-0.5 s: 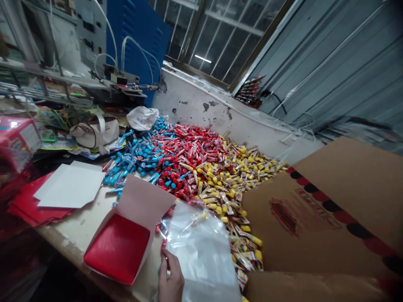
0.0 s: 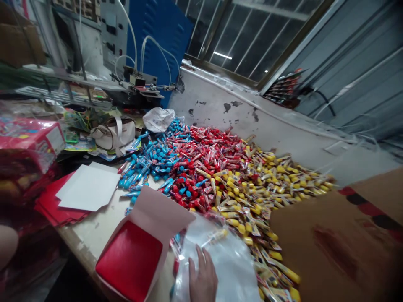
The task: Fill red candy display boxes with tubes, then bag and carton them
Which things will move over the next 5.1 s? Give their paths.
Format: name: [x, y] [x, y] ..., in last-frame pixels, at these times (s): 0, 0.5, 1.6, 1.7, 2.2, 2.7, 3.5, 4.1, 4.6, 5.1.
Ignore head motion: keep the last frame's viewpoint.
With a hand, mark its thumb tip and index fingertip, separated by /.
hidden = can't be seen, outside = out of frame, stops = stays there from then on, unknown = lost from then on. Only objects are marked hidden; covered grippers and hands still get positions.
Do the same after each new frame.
blue candy tube: hidden hidden [191, 197] [200, 217] [140, 249] [128, 211] [130, 225] stops
blue candy tube: hidden hidden hidden [104, 193] [111, 233] [110, 233] [122, 257] [130, 239] [136, 228] [136, 228]
right hand: [194, 260]/[196, 252] [205, 208]/[206, 203] [191, 200]/[192, 196] [201, 218]/[203, 215] [143, 254]/[144, 247] [131, 222]/[127, 220] [120, 285]/[113, 269] [136, 230]/[136, 225] [135, 241]/[143, 222] [132, 247]/[136, 231]

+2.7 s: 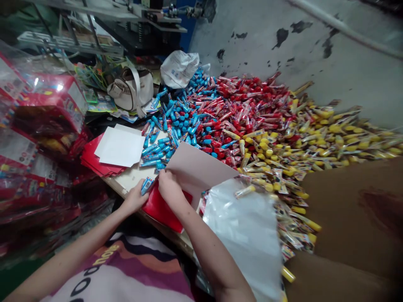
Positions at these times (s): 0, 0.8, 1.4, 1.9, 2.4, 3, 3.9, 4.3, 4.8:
blue candy tube: [161, 169] [164, 179] stops
blue candy tube: [147, 185] [163, 202] [167, 190] [170, 182] stops
blue candy tube: hidden hidden hidden hidden [144, 166] [181, 203] [169, 181] [171, 185] [174, 191]
blue candy tube: hidden hidden hidden hidden [138, 170] [139, 188] [145, 191] [161, 216] [162, 188]
left hand: [149, 192]/[149, 185] [165, 199]/[166, 199] [150, 192]/[155, 185] [152, 166]/[158, 156] [142, 179]/[144, 174] [149, 197]/[147, 191] [149, 196]/[147, 193] [163, 223]/[166, 214] [158, 190]/[163, 185]
right hand: [164, 177]/[160, 176] [165, 220]/[158, 210] [169, 183]/[168, 180] [169, 192]/[174, 177] [170, 195]/[171, 184] [183, 198]/[189, 192] [154, 192]/[157, 187] [171, 214]/[167, 207] [169, 191]/[171, 185]

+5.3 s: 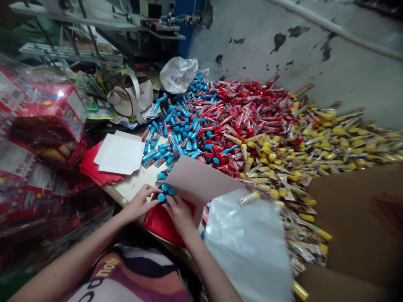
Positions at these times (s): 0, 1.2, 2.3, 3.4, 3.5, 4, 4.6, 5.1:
blue candy tube: hidden [149, 228] [155, 203] stops
blue candy tube: hidden [134, 238] [142, 223] [166, 208] stops
blue candy tube: hidden hidden hidden hidden hidden [164, 156] [133, 222] [158, 230]
blue candy tube: hidden hidden hidden hidden hidden hidden [129, 232] [129, 221]
left hand: [158, 195]/[162, 189] [132, 250]/[148, 231] [146, 222]/[149, 217] [154, 178]/[157, 176] [157, 162]/[160, 156] [162, 162]/[165, 153] [135, 228]/[133, 210] [139, 225]/[137, 209]
right hand: [165, 203]/[164, 198] [162, 225]/[161, 215] [152, 230]/[148, 209] [167, 217]/[175, 201] [178, 220]/[191, 206] [189, 217]/[189, 206] [125, 246]/[132, 221] [167, 243]/[162, 232]

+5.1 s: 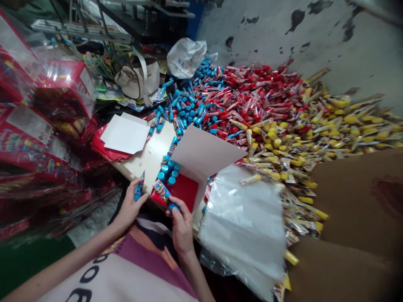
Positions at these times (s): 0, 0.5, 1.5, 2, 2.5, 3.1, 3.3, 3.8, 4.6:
blue candy tube: [166, 195] [166, 194] [162, 189] [164, 191] hidden hidden hidden [164, 186] [167, 181]
blue candy tube: [139, 190] [150, 190] [154, 187] [191, 205] [157, 195] [156, 196] [157, 198] [156, 196] [161, 186]
left hand: [148, 193]/[145, 181] [156, 195]/[155, 181] [150, 200]/[153, 177] [162, 200]/[169, 188] [153, 200]/[160, 194] [153, 201]/[161, 196] [153, 203]/[161, 197] [151, 201]/[158, 189] [168, 157]/[170, 146]
right hand: [174, 207]/[169, 198] [169, 195]/[168, 192] [167, 204]/[165, 196] [194, 210]/[192, 202] [167, 189]/[165, 190] [160, 187]/[161, 184] [160, 186]/[162, 181] [161, 189]/[161, 184] [214, 191]/[220, 191]

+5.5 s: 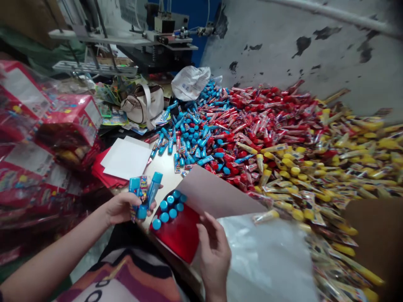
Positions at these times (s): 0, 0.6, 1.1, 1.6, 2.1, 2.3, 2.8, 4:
blue candy tube: [153, 190] [190, 236] [167, 227] [165, 219] [168, 220] stops
blue candy tube: [143, 198] [143, 230] [142, 236] [142, 233] [158, 252] [160, 254] [182, 237] [163, 267]
blue candy tube: [134, 195] [131, 218] [129, 220] [129, 219] [142, 232] [143, 235] [153, 225] [152, 174]
left hand: [141, 202]/[159, 192] [149, 244]/[150, 231] [146, 245]/[145, 229] [144, 243]/[141, 228] [157, 259]/[156, 246] [160, 260]/[160, 246] [166, 241]/[170, 234] [158, 281]/[164, 274]
right hand: [202, 226]/[204, 214] [194, 242]/[194, 233] [167, 230]/[164, 225] [164, 227]/[160, 217] [151, 290]/[147, 268] [153, 289]/[153, 274] [176, 260]/[185, 252] [174, 269]/[174, 253]

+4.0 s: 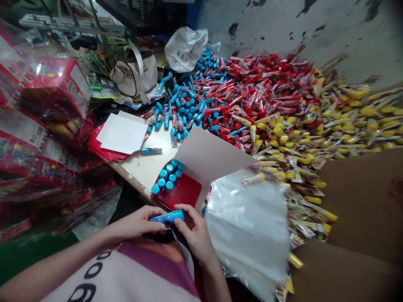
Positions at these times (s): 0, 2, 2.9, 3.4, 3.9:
blue candy tube: [167, 217] [166, 191] stops
bunch of red candy tubes: hidden hidden [220, 123] [209, 102] [140, 147]
pair of red candy tubes: hidden hidden [226, 136] [236, 137] [245, 181]
left hand: [165, 225]/[170, 221] [174, 146]/[179, 152] [220, 134]/[220, 133] [222, 96]/[212, 96] [144, 132]/[150, 135]
right hand: [178, 216]/[177, 206] [230, 178]/[226, 174] [225, 139]/[223, 134] [242, 135]/[241, 135] [258, 182]/[251, 185]

